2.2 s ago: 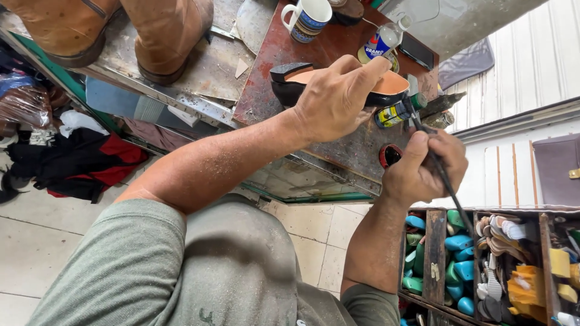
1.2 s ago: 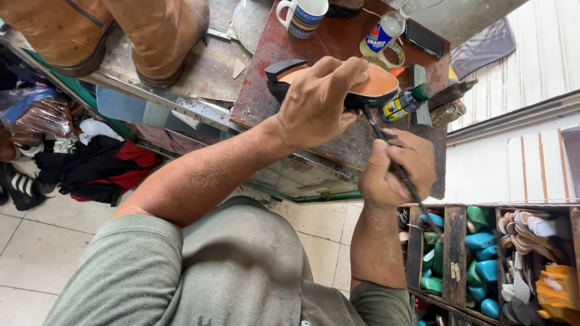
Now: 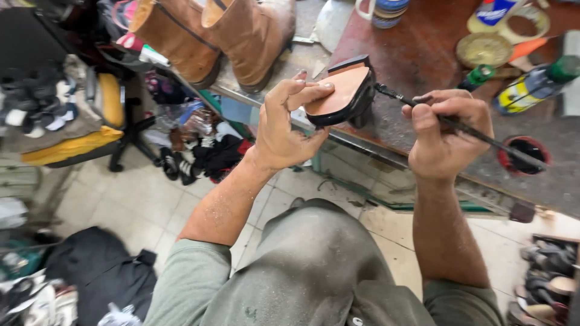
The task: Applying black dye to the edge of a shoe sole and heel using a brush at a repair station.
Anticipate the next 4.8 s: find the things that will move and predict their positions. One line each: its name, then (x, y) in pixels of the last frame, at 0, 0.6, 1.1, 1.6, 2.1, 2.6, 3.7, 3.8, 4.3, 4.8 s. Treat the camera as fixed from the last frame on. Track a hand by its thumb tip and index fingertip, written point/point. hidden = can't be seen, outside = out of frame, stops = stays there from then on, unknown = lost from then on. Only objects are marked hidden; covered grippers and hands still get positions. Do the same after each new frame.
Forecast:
black heeled shoe with tan sole: (344, 93) (333, 106) (337, 104) (332, 113) (333, 120) (336, 118) (345, 114) (342, 115) (345, 117) (348, 115)
thin black paintbrush: (458, 125) outside outside (464, 159) (393, 177) (389, 164) (414, 153) (407, 168) (397, 195) (430, 126)
left hand: (330, 120)/(301, 88) (296, 130)/(271, 112) (292, 138)/(272, 121) (293, 149)/(280, 135) (300, 159)/(279, 144) (305, 156)/(283, 148) (315, 156)/(294, 145) (312, 150)/(295, 143) (326, 166)/(297, 144) (309, 153)/(298, 148)
right hand: (423, 103)/(440, 112) outside (566, 170)/(567, 165) (469, 150)/(464, 173) (358, 173)/(374, 172) (359, 160)/(374, 160) (384, 144)/(396, 146) (374, 157)/(391, 160) (360, 180)/(375, 187) (395, 117)/(407, 119)

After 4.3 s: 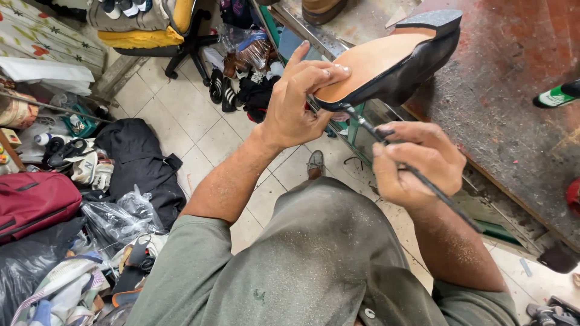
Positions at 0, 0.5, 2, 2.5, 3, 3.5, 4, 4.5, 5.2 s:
black heeled shoe with tan sole: (391, 63) (396, 62) (391, 44) (397, 50) (384, 60) (403, 50) stops
thin black paintbrush: (412, 170) (491, 109) (479, 84) (552, 123) outside (545, 148) (481, 92) (500, 82) (492, 86)
left hand: (349, 115)/(326, 77) (337, 94)/(324, 80) (324, 76)/(311, 56) (320, 87)/(307, 57) (319, 83)/(319, 52) (328, 69)/(319, 65) (335, 79)/(324, 75) (331, 82)/(322, 73) (329, 82)/(315, 83)
right hand: (378, 141)/(390, 153) (453, 85)/(465, 93) (443, 65)/(454, 70) (512, 90)/(525, 103) outside (504, 113)/(527, 125) (449, 72)/(461, 82) (464, 60)/(480, 68) (451, 65)/(467, 71)

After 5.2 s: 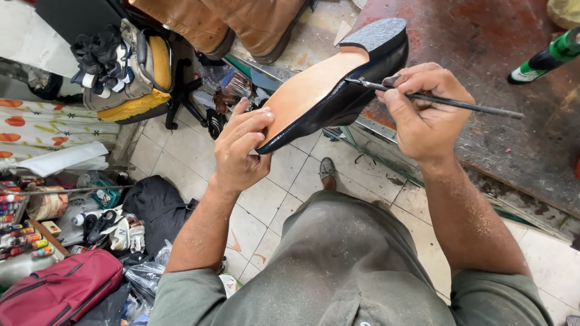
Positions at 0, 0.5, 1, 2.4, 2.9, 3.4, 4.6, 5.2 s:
black heeled shoe with tan sole: (331, 89) (331, 88) (329, 89) (330, 89) (331, 90) (331, 89) (329, 103) (333, 109)
thin black paintbrush: (433, 99) (433, 96) (457, 82) (447, 86) (434, 93) (376, 152) (408, 214) (446, 208)
left hand: (274, 138)/(260, 144) (273, 138)/(261, 142) (270, 135)/(257, 140) (274, 136)/(263, 139) (277, 138)/(265, 140) (281, 139)/(269, 140) (303, 145)/(283, 133) (314, 152)/(291, 138)
right hand: (387, 87)/(403, 91) (390, 86)/(403, 90) (420, 62)/(434, 68) (403, 72)/(417, 79) (392, 82)/(406, 85) (348, 133)/(361, 148) (373, 168)/(377, 191) (408, 156)/(426, 179)

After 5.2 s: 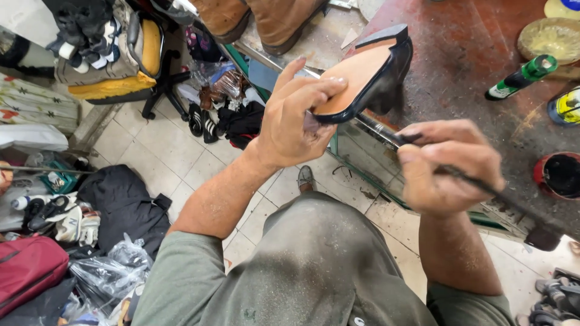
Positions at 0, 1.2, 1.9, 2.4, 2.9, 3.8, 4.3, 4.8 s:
black heeled shoe with tan sole: (366, 78) (415, 58) (371, 84) (390, 71) (405, 30) (429, 14) (438, 1) (449, 2)
thin black paintbrush: (453, 172) (574, 147) (507, 113) (439, 195) (561, 148) (548, 96) (554, 102) outside
left hand: (340, 118)/(323, 100) (418, 70)/(410, 44) (353, 125)/(338, 101) (385, 96)/(374, 70) (413, 48)/outside (444, 46)/outside (451, 31)/outside (472, 29)/outside
right hand: (422, 130)/(441, 145) (524, 115)/(560, 122) (463, 99)/(487, 98) (408, 169)/(427, 183) (513, 112)/(549, 122) (511, 49)/(532, 66) (520, 68)/(553, 79) (576, 15)/outside

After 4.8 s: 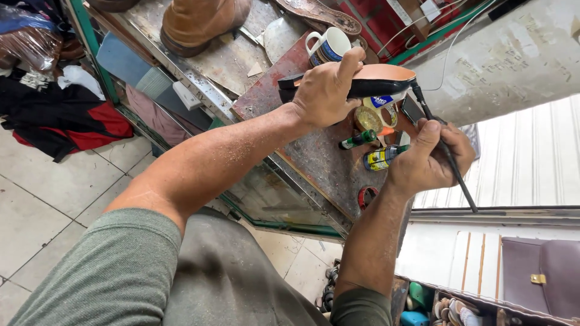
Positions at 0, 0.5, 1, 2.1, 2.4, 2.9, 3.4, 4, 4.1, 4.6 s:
black heeled shoe with tan sole: (358, 83) (352, 71) (292, 123) (241, 166) (235, 137) (249, 141) (244, 135) (243, 132) (243, 136) (205, 131)
thin black paintbrush: (444, 147) (420, 141) (398, 217) (331, 208) (311, 205) (331, 197) (298, 198) (313, 182) (311, 184) (319, 171)
left hand: (362, 104)/(361, 56) (351, 81)/(347, 42) (293, 98)/(278, 78) (258, 158)/(244, 128) (246, 139)/(237, 112) (252, 154)/(241, 119) (242, 149)/(231, 121) (240, 146)/(232, 122) (241, 148)/(232, 124) (190, 102)/(202, 92)
right hand: (433, 124)/(440, 135) (407, 121)/(411, 130) (378, 207)/(367, 199) (228, 222)/(260, 187) (290, 197)/(278, 185) (306, 165)/(308, 176) (293, 168)/(286, 189) (287, 155)/(297, 171) (289, 155)/(301, 167) (309, 163)/(318, 170)

